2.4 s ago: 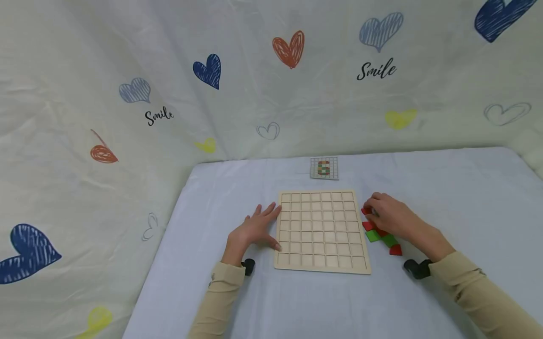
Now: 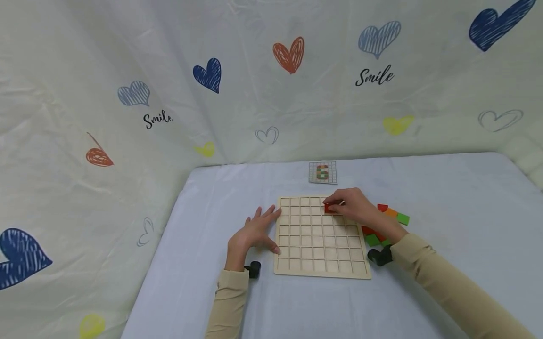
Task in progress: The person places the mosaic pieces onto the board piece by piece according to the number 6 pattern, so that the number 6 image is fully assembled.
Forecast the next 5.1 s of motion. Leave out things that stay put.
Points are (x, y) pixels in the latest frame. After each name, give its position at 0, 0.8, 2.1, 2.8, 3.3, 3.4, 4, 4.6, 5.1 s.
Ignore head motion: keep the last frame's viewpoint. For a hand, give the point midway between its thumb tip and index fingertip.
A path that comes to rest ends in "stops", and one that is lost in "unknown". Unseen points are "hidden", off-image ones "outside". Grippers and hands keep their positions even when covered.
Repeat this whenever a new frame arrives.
orange square mosaic piece: (391, 213) (391, 213) (391, 213) (391, 213) (391, 212) (390, 212) (386, 211) (376, 209) (365, 204)
right hand: (334, 206) (329, 208) (369, 212) (398, 208) (397, 214) (396, 213) (391, 211) (384, 209) (375, 206)

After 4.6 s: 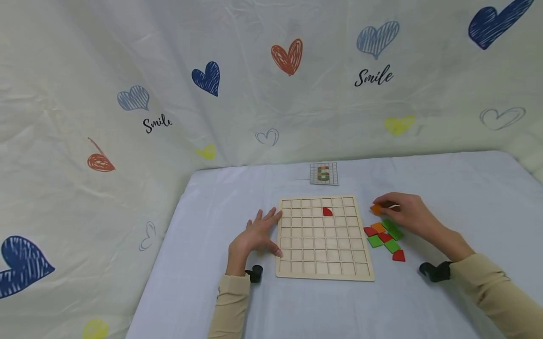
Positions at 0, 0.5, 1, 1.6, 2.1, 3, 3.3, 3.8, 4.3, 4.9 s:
orange square mosaic piece: (377, 210) (366, 205) (355, 207) (342, 210) (330, 210) (316, 211) stops
right hand: (385, 209) (376, 206) (366, 208) (352, 210) (340, 210) (325, 211) (324, 212) (326, 213) (333, 213) (351, 217)

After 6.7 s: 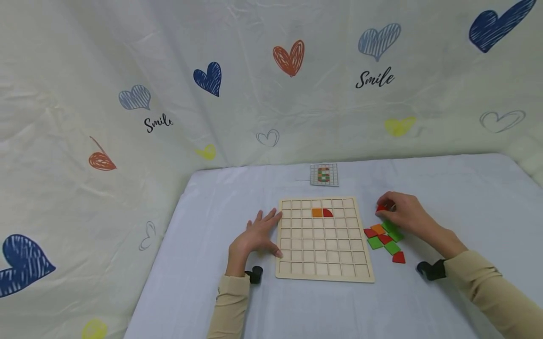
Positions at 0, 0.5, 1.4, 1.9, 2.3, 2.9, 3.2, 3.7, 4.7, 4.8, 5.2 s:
red quarter-circle mosaic piece: (381, 208) (380, 208) (365, 204) (352, 207) (340, 209) (321, 209) (313, 210) (306, 212) stops
right hand: (385, 211) (386, 210) (372, 205) (360, 206) (348, 208) (330, 208) (321, 209) (312, 211) (310, 213) (310, 213) (320, 209)

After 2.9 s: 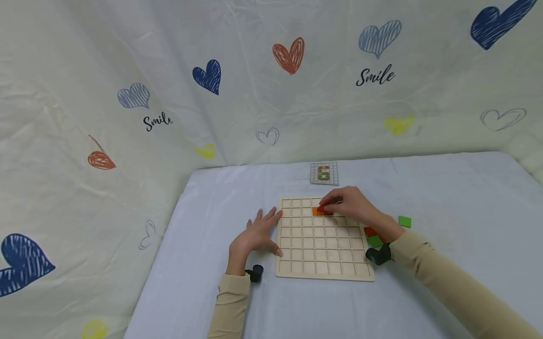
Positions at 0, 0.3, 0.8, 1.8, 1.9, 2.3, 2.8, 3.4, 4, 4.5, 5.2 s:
red quarter-circle mosaic piece: (322, 208) (313, 209) (306, 211) stops
right hand: (330, 207) (321, 208) (312, 210) (311, 212) (310, 212) (321, 208) (339, 213) (365, 218) (394, 223) (408, 223) (407, 221)

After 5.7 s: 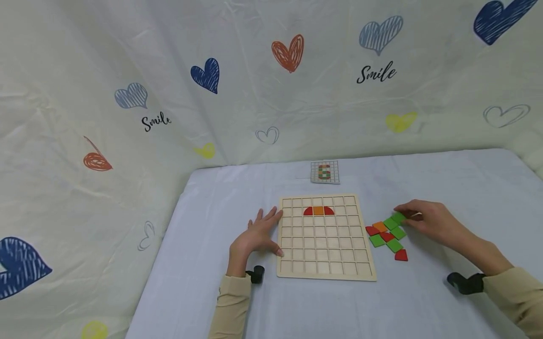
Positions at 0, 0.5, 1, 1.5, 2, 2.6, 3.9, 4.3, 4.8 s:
green square mosaic piece: (399, 218) (393, 214) (382, 212) (366, 213) (349, 217) (330, 218) (307, 220) stops
right hand: (408, 218) (404, 215) (391, 212) (375, 215) (359, 219) (338, 220) (316, 222) (316, 222) (329, 218)

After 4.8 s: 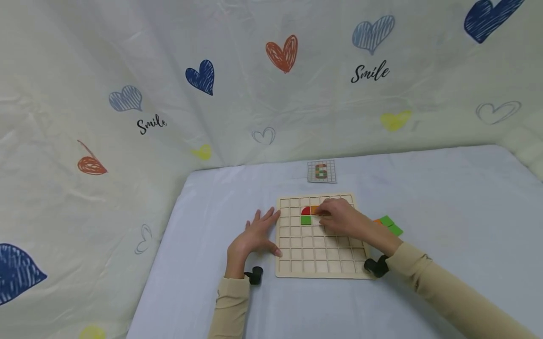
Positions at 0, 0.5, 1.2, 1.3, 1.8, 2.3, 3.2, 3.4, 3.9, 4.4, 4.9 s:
orange square mosaic piece: (378, 222) (378, 222) (378, 222) (378, 222) (376, 225) (377, 222) (366, 220) (360, 218) (348, 217) (331, 222) (318, 227)
right hand: (326, 217) (348, 220) (375, 224) (380, 224) (385, 226) (383, 226) (372, 221) (368, 220) (356, 219) (340, 225) (327, 229)

